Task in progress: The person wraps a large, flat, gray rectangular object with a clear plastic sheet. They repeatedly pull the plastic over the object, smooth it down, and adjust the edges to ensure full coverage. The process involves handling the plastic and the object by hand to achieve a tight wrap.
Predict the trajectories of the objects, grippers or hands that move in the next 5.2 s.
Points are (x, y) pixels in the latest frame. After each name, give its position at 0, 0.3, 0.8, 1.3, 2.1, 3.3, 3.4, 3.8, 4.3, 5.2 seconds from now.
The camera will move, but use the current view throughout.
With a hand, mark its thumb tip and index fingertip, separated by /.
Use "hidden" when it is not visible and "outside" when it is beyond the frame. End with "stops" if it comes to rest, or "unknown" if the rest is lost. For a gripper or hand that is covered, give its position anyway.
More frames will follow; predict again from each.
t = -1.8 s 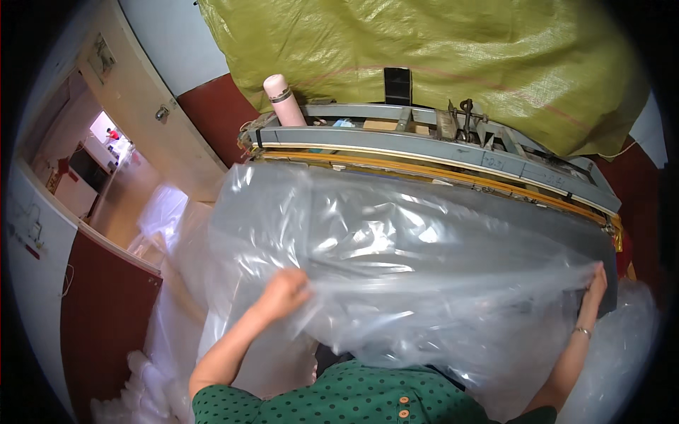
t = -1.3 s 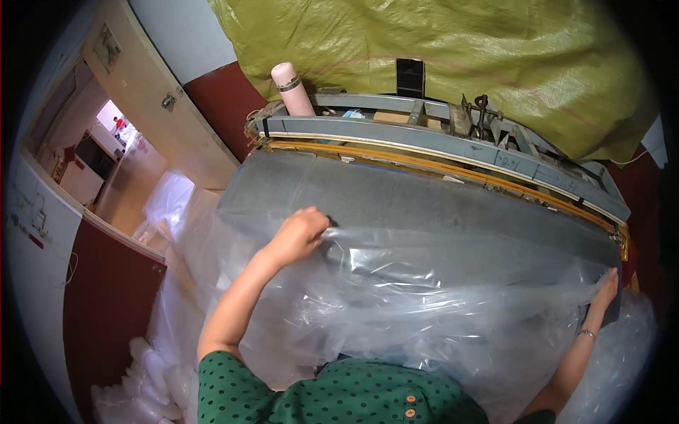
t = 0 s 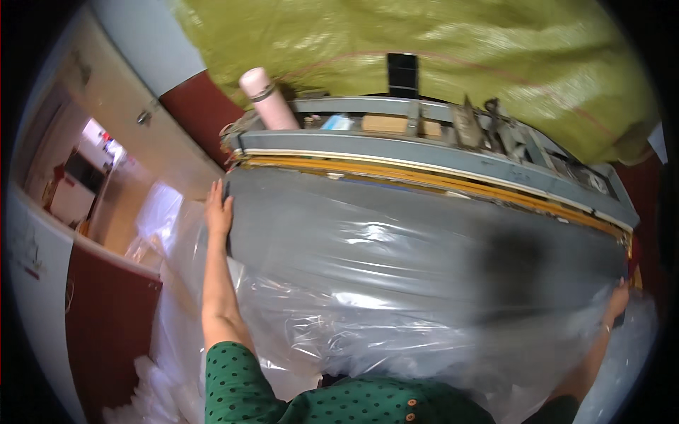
clear plastic sheet: (393, 297) (468, 320) (481, 312) (513, 344) (449, 357) (416, 309) (415, 310) (420, 315) (462, 311) (463, 289)
left hand: (230, 196)/(220, 181) (253, 169)/(249, 167) (562, 366)/(578, 333) outside (257, 389)/(250, 373) (326, 230)/(324, 225) (325, 221)/(321, 218) (335, 210)/(329, 209) (280, 177)/(281, 181) (271, 162)/(273, 163)
right hand: (623, 279)/(622, 282) (624, 274)/(622, 275) (620, 267)/(616, 274) (620, 265)/(616, 271) (619, 265)/(617, 271) (622, 272)/(621, 273) (622, 271)/(621, 272) (629, 289)/(628, 286) (617, 240)/(615, 241) (610, 229)/(611, 229)

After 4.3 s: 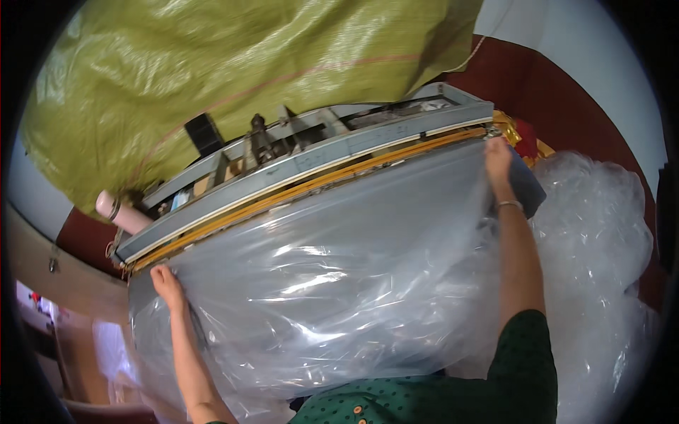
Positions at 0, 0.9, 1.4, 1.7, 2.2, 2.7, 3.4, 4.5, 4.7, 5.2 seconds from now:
clear plastic sheet: (350, 297) (341, 279) (289, 302) (274, 321) (306, 322) (301, 319) (342, 321) (327, 301) (323, 287) (313, 294)
left hand: (161, 266)/(164, 268) (154, 256)/(156, 256) (145, 296)/(141, 298) (146, 320)/(143, 317) (218, 368)/(222, 360) (156, 320)/(150, 320) (244, 321)/(217, 294) (165, 255)/(169, 259) (157, 251)/(160, 257) (147, 265)/(151, 265)
right hand: (492, 141)/(491, 143) (479, 137)/(481, 136) (316, 182)/(319, 172) (354, 211)/(363, 212) (455, 207)/(460, 209) (464, 206)/(469, 210) (526, 236)/(532, 239) (480, 156)/(480, 159) (451, 137)/(452, 141) (446, 137)/(447, 141)

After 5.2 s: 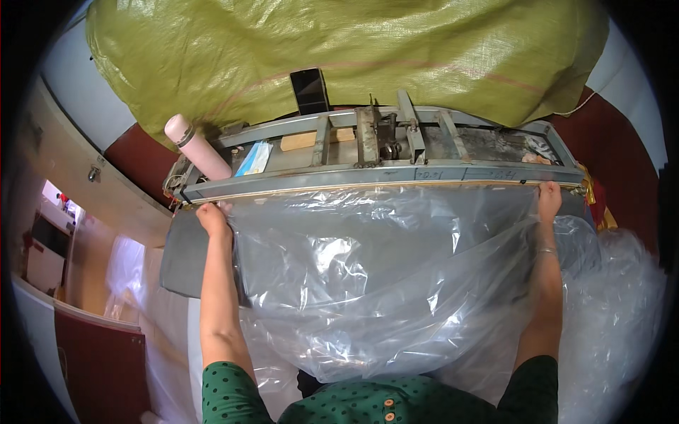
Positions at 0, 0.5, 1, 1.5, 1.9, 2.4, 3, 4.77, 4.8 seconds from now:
clear plastic sheet: (382, 286) (386, 294) (390, 321) (358, 337) (374, 316) (378, 294) (347, 280) (408, 294) (405, 294)
left hand: (211, 199)/(215, 201) (231, 241)/(230, 240) (358, 279)/(359, 272) (308, 290)/(288, 264) (200, 311)/(200, 307) (223, 254)/(208, 237) (163, 244)/(154, 233) (347, 380)/(362, 364) (329, 375)/(346, 357)
right hand: (543, 181)/(543, 185) (568, 246)/(570, 255) (536, 289)/(538, 289) (367, 216)/(363, 223) (555, 180)/(550, 190) (588, 236)/(589, 240) (587, 231)/(589, 233) (585, 233)/(587, 239) (585, 233)/(587, 239)

